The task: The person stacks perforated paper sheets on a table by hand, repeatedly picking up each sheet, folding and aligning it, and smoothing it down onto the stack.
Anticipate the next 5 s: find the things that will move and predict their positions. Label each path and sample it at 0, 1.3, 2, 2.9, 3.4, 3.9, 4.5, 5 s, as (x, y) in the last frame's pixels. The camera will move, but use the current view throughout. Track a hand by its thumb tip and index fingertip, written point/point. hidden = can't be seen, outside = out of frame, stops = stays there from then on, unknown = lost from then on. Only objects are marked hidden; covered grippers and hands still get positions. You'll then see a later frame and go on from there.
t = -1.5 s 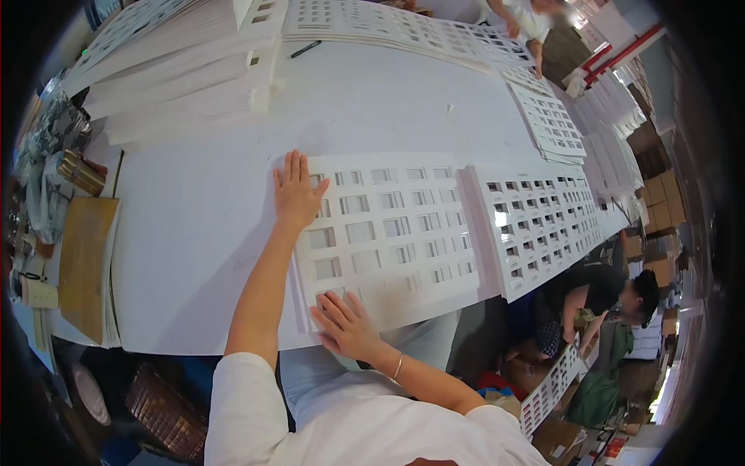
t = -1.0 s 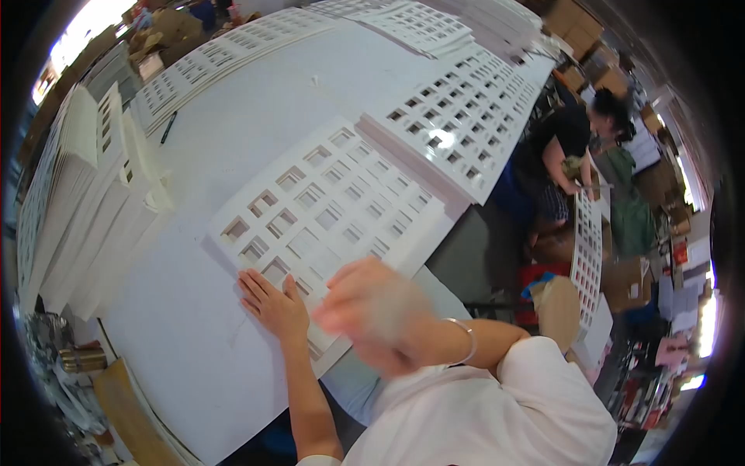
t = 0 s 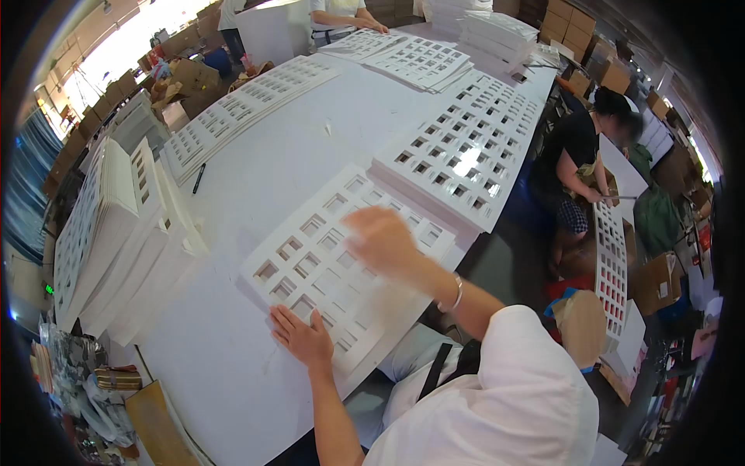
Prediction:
white perforated paper sheet: (471, 146) (453, 145) (372, 244) (341, 264) (347, 259) (357, 252) stops
white perforated paper sheet: hidden hidden (462, 157) (462, 157) (462, 157) (462, 157) (450, 156) (462, 129)
left hand: (314, 313)/(278, 307) (317, 313)/(280, 305) (315, 286)/(326, 286) (288, 314)/(288, 327) (282, 267)/(253, 261) (314, 300)/(280, 299) stops
right hand: (352, 244)/(352, 225) (427, 177)/(433, 189) (438, 179)/(445, 179) (355, 376)/(327, 355) (351, 372)/(325, 348) (362, 368)/(344, 348) (477, 210)/(469, 194) (464, 135)/(449, 126)

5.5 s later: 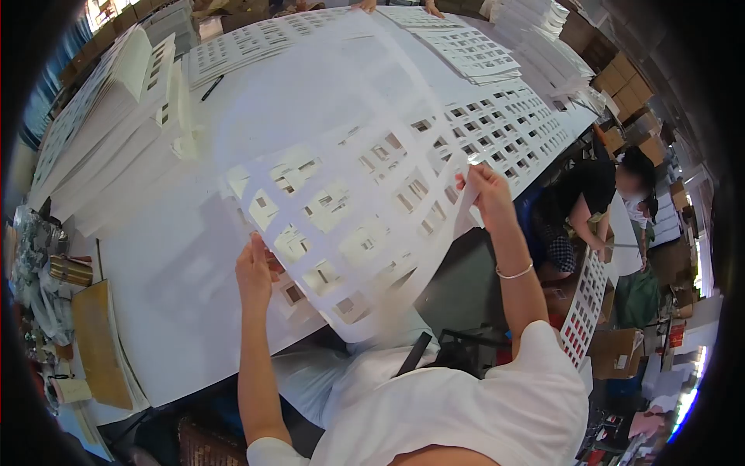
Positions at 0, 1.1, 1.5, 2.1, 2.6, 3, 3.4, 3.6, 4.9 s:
white perforated paper sheet: (355, 192) (329, 212) (325, 209) (321, 210) (335, 207) (335, 207) (335, 207) (335, 207) hidden
white perforated paper sheet: (506, 134) (506, 134) (506, 134) (506, 134) (506, 134) (493, 134) (466, 127) (408, 137) (326, 207)
left hand: (257, 234)/(272, 246) (252, 230)/(248, 234) (251, 228)/(234, 228) (257, 197)/(229, 185) (285, 244)/(251, 229) (285, 244)/(251, 230) (285, 245)/(255, 228) (287, 232)/(262, 213) (253, 240)/(243, 249)
right hand: (470, 167)/(461, 165) (363, 236)/(357, 212) (306, 325)/(278, 301) (297, 326)/(277, 295) (342, 267)/(339, 251) (445, 182)/(453, 176) (450, 126)/(451, 141) (476, 91)/(466, 109) (303, 324)/(277, 298)

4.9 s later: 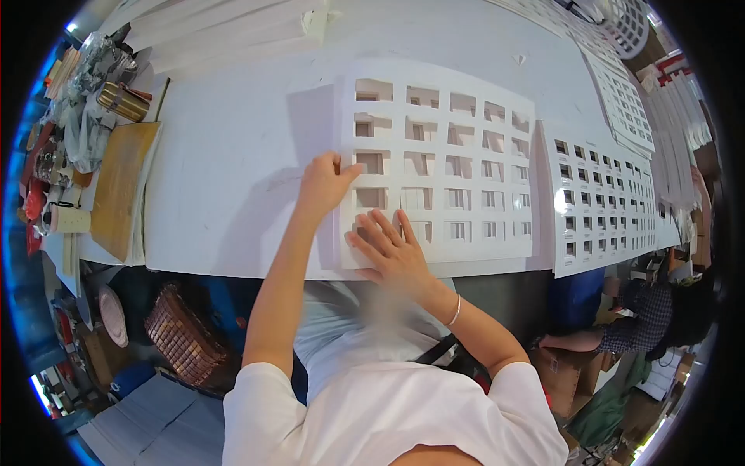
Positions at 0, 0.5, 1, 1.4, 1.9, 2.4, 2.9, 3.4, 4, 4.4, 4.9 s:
white perforated paper sheet: (603, 200) (603, 200) (603, 200) (612, 201) (596, 188) (479, 178) (446, 172) (439, 165) (441, 163) (452, 170) (452, 170)
left hand: (357, 158)/(338, 160) (380, 120)/(360, 89) (381, 178)/(355, 143) (381, 178)/(354, 143) (381, 180)/(361, 143) (381, 148)/(377, 165) (355, 164)/(345, 178) (354, 133)/(336, 111) (384, 142)/(356, 108) (385, 182)/(356, 145) (382, 181)/(355, 147)
right hand: (359, 272)/(351, 234) (355, 271)/(350, 232) (385, 258)/(388, 233) (556, 214)/(568, 213) (609, 178)/(600, 192) (571, 197)/(568, 210) (524, 181)/(537, 169) (346, 272)/(348, 224) (346, 265)/(350, 224) (502, 213)/(519, 204) (560, 216)/(564, 217)

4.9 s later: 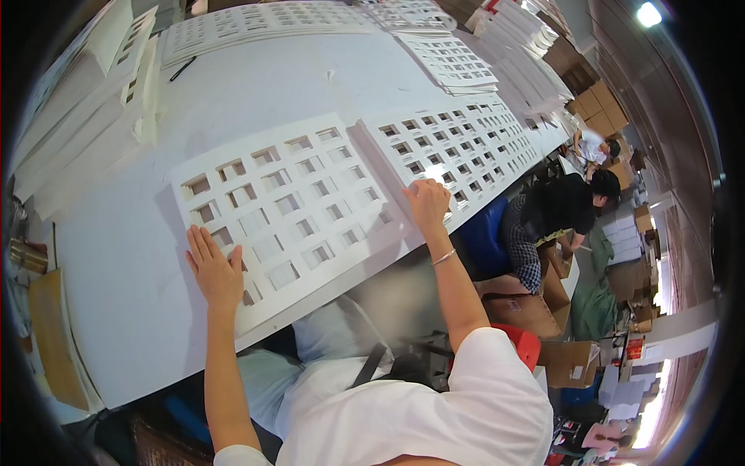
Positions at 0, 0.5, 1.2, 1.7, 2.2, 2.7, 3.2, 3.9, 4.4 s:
white perforated paper sheet: (460, 148) (453, 146) (310, 191) (285, 206) (275, 211) (272, 212) (286, 206) stops
white perforated paper sheet: hidden hidden (450, 150) (450, 150) (450, 150) (450, 150) (450, 150) (458, 147) (350, 146)
left hand: (234, 247)/(201, 229) (235, 248)/(201, 229) (205, 225)/(204, 227) (195, 232)/(195, 253) (198, 234)/(198, 250) (209, 190)/(184, 173) (235, 251)/(200, 231) (234, 251)/(199, 233) (235, 252)/(214, 229)
right hand: (409, 189)/(414, 188) (417, 177)/(423, 180) (420, 125)/(419, 140) (370, 174)/(378, 175) (246, 335)/(220, 303) (246, 334)/(224, 301) (259, 323)/(244, 301) (418, 182)/(422, 183) (446, 118)/(432, 131)

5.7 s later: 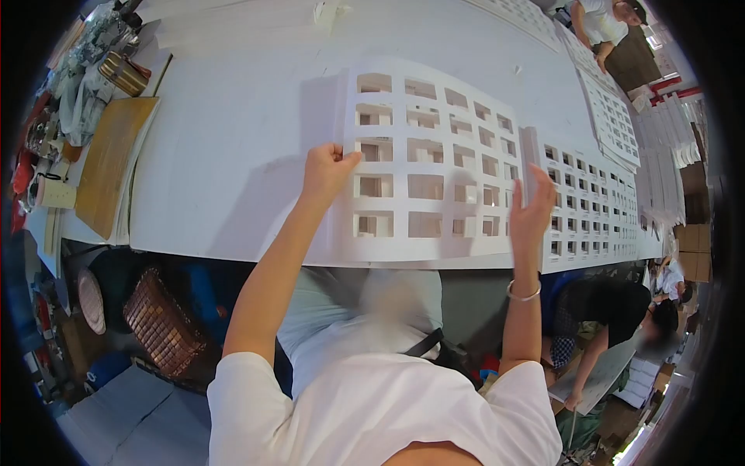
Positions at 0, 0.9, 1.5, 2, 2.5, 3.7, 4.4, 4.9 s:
white perforated paper sheet: (591, 207) (591, 207) (591, 207) (593, 209) (568, 149) (440, 158) stops
white perforated paper sheet: hidden hidden hidden hidden hidden (596, 204) (601, 202) (599, 182)
left hand: (359, 155)/(350, 161) (387, 107)/(368, 77) (384, 165)/(357, 125) (383, 165)/(356, 128) (390, 164)/(381, 128) (359, 137)/(342, 117) unknown
right hand: (511, 189)/(529, 170) (340, 252)/(342, 207) (474, 205)/(490, 195) (553, 216)/(554, 223) (656, 179)/(636, 180) (368, 240)/(365, 205) (545, 210)/(558, 209) (606, 197)/(600, 202)

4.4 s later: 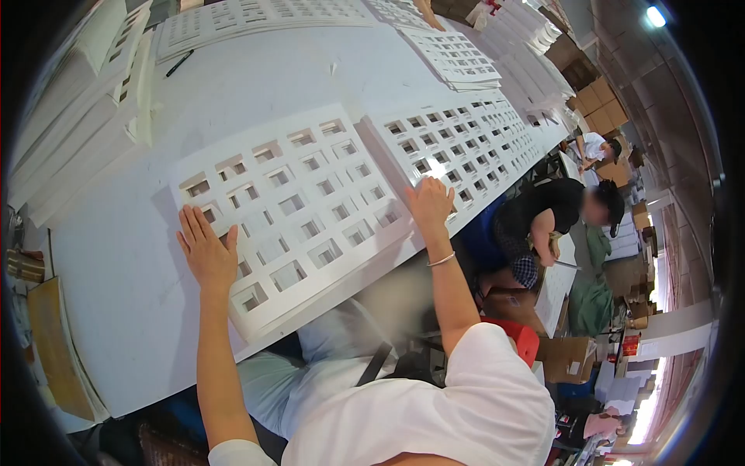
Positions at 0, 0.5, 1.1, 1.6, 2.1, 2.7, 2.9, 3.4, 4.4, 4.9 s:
white perforated paper sheet: (460, 146) (442, 132) (277, 211) (286, 200) (273, 215) (282, 210) (294, 207) (294, 207) (294, 207) hidden
white perforated paper sheet: hidden hidden (460, 151) (460, 151) (460, 151) (460, 151) (460, 151) (460, 151) (333, 165) (286, 202)
right hand: (411, 187)/(424, 177) (455, 143)/(453, 150) (386, 164)/(384, 178) (387, 159)/(391, 175) (329, 196)/(337, 170) (255, 345)/(231, 317) (256, 344)/(235, 312) (278, 322)/(270, 303) (449, 125)/(434, 135) (376, 177)/(381, 188)

